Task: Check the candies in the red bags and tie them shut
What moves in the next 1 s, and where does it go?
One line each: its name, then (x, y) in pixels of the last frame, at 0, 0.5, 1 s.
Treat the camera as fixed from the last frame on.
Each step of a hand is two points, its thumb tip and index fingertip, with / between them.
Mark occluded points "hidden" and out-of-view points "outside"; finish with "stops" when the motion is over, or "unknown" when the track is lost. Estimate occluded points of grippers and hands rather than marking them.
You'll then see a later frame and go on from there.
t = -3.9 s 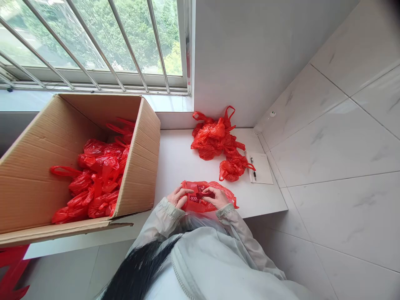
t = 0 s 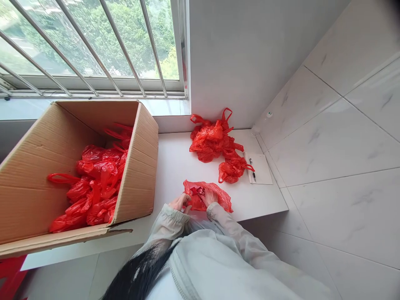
dark red candy packet: hidden (201, 191) (212, 192)
left hand: (187, 204)/(190, 203) (180, 202)/(186, 199) (204, 197)/(200, 192)
right hand: (201, 196)/(200, 194) (203, 190)/(203, 191) (213, 193)/(211, 192)

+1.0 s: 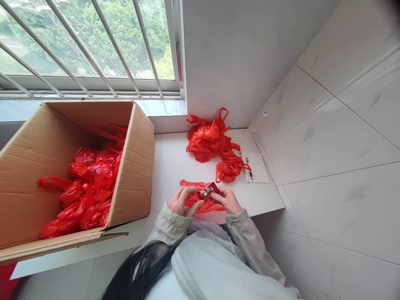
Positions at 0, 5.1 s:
left hand: (200, 198)/(196, 193) (181, 190)/(180, 192)
right hand: (210, 194)/(207, 193) (227, 190)/(228, 175)

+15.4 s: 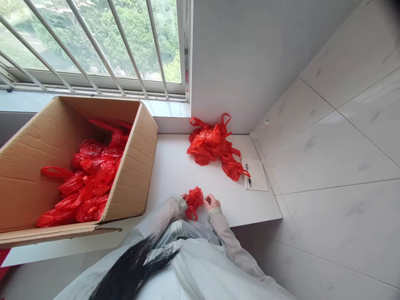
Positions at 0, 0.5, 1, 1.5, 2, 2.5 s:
left hand: (193, 206)/(192, 202) (187, 199)/(186, 198) (192, 206)/(195, 196) (185, 195)/(185, 199) (188, 202)/(183, 191) (163, 184)/(166, 183)
right hand: (204, 201)/(203, 201) (200, 201)/(198, 199) (201, 205)/(198, 197) (204, 199)/(203, 198) (201, 200)/(204, 200) (214, 188)/(214, 191)

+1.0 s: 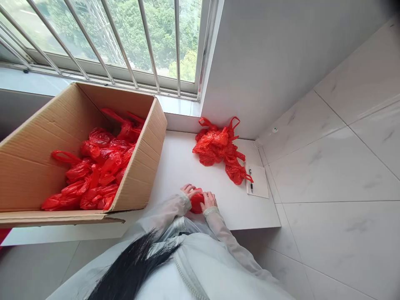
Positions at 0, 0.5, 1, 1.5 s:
red plastic bag of candies: (196, 201) (196, 201) (198, 196) (200, 192)
left hand: (193, 204)/(197, 195) (188, 193)/(188, 197) (192, 200)/(188, 189) (171, 180)/(173, 179)
right hand: (202, 204)/(200, 196) (207, 198)/(205, 198) (204, 199)/(206, 200) (219, 188)/(217, 192)

